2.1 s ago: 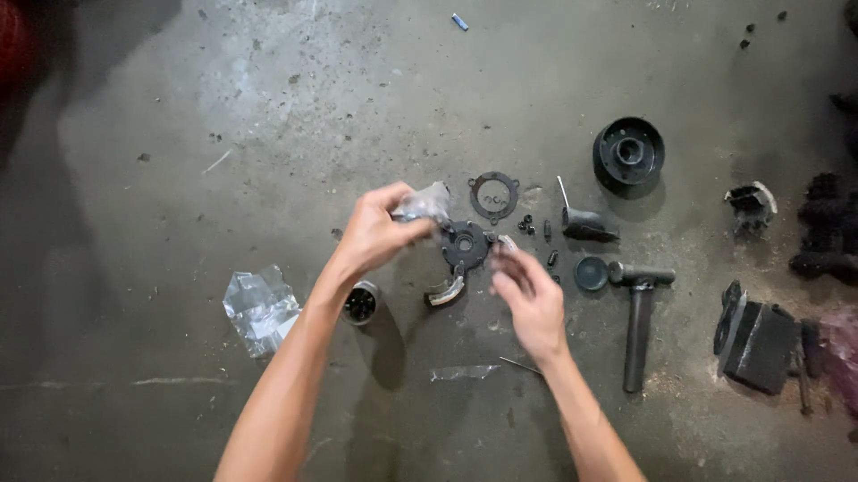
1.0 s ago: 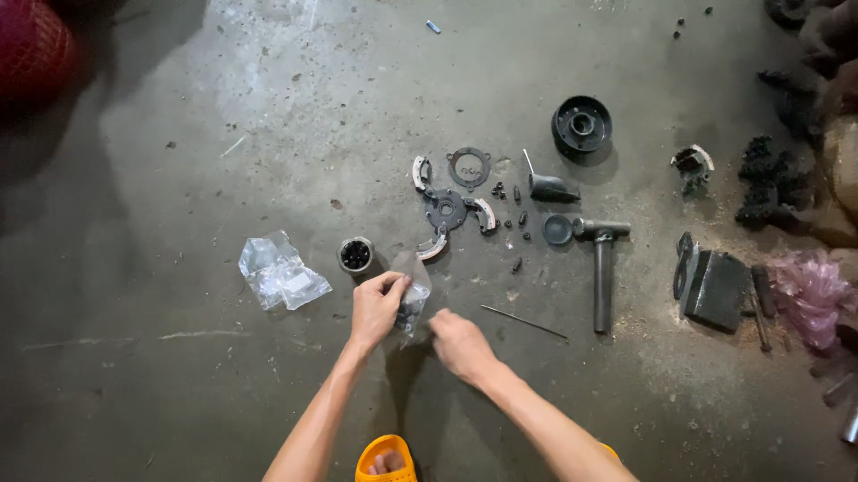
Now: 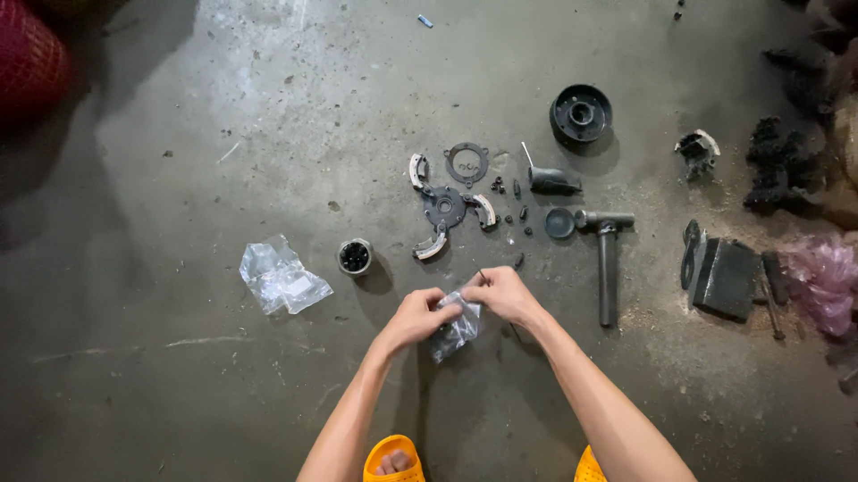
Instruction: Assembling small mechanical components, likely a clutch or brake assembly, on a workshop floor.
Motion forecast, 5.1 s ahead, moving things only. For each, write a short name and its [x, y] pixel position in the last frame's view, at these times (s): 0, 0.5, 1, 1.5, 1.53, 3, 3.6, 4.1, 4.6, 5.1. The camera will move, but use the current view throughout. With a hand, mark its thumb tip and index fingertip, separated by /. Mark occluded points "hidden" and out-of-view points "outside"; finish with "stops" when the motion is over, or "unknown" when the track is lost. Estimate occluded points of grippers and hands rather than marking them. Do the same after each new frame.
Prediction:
clear plastic bag of small black parts: [454, 325] [448, 303] [439, 313] [445, 318] [446, 317] [427, 277] [409, 274] [413, 265] [414, 261] [437, 273]
thin metal rod: [515, 281] [514, 260] [509, 283] [494, 266] [493, 266] [515, 329] stops
left hand: [458, 314]/[450, 312] [448, 310]/[461, 291] [460, 317]/[452, 314] [439, 315]/[442, 317] [438, 317]/[441, 319] [412, 246]/[426, 265] [399, 233]/[408, 240] [383, 221]/[396, 228] [386, 256]/[395, 257] [417, 271]/[436, 259]
right hand: [466, 295]/[469, 292] [487, 250]/[500, 268] [479, 288]/[481, 287] [467, 274]/[470, 278] [465, 277]/[469, 279] [423, 253]/[423, 250] [396, 293]/[392, 290] [413, 276]/[414, 258] [460, 231]/[428, 239] [455, 260]/[437, 253]

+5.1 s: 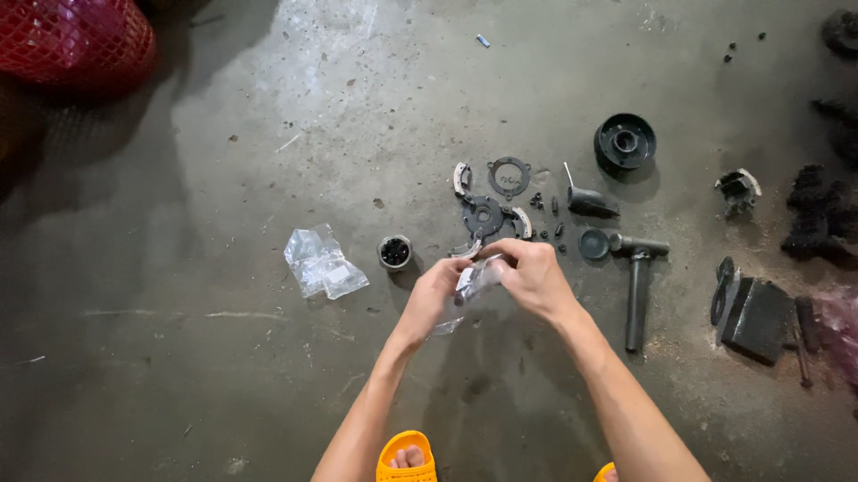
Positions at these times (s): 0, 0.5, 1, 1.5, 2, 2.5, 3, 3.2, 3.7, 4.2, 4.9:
clear plastic bag of small black parts: [477, 277] [473, 272] [472, 262] [469, 285] [472, 263] [481, 272] [467, 252] [462, 241] [451, 241] [453, 235] [442, 264]
left hand: [458, 272]/[476, 264] [471, 269]/[476, 276] [467, 239]/[477, 258] [425, 236]/[453, 243] [405, 241]/[464, 250] [481, 250]/[486, 284] [491, 274]/[470, 233] [481, 272]/[464, 222] [490, 273]/[479, 239] [492, 248]/[488, 258] [468, 278]/[452, 246]
right hand: [497, 266]/[481, 258] [478, 276]/[478, 265] [482, 266]/[484, 268] [488, 261]/[477, 268] [498, 268]/[494, 264] [481, 246]/[482, 248] [483, 250]/[483, 235] [484, 246]/[489, 234] [479, 234]/[474, 222] [476, 219]/[473, 227] [530, 230]/[524, 218]

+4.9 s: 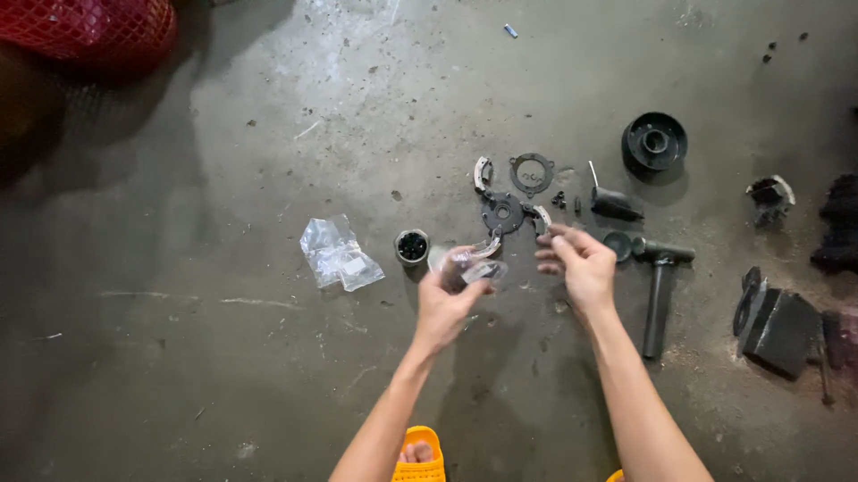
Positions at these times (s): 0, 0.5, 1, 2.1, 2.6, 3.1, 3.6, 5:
clear plastic bag of small black parts: [466, 268] [384, 236] [400, 239] [409, 234] [415, 239] [411, 240] [412, 240] [357, 248]
left hand: [492, 285]/[478, 251] [394, 256]/[388, 238] [382, 251]/[389, 236] [380, 243]/[402, 226] [400, 259]/[403, 211] [388, 245]/[396, 237] [395, 242]/[397, 240] [344, 280]/[337, 272]
right hand: [558, 241]/[553, 228] [482, 262]/[477, 266] [475, 268]/[469, 267] [406, 259]/[408, 247] [419, 258]/[425, 233] [428, 256]/[426, 234] [430, 251]/[425, 242] [474, 241]/[476, 231]

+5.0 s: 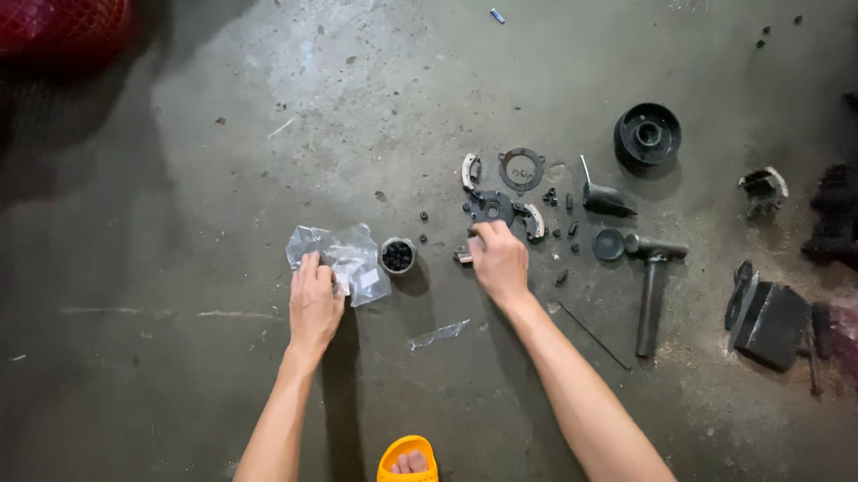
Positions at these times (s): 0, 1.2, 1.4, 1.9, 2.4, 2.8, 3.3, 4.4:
clear plastic bag of small black parts: [349, 257] [356, 230] [356, 230] [356, 230] [356, 230] [356, 230] [366, 236] [415, 265]
pile of empty clear plastic bags: [330, 264] [330, 264] [330, 264] [330, 264] [330, 264] [333, 252] [358, 249] [404, 267]
small round jar of black parts: [397, 256] [397, 256] [397, 256] [397, 256] [397, 256] [404, 245] [445, 211] [465, 233]
left hand: [337, 290]/[329, 283] [381, 274]/[359, 253] [412, 269]/[382, 237] [335, 250]/[324, 237] [327, 276]/[317, 258] [336, 270]/[311, 260] [403, 260]/[349, 220] [419, 278]/[417, 262]
right hand: [471, 242]/[473, 232] [402, 252]/[409, 231] [459, 208]/[460, 199] [428, 217]/[429, 205] [425, 218]/[422, 207] [399, 260]/[408, 218] [440, 225]/[461, 183] [428, 285]/[423, 272]

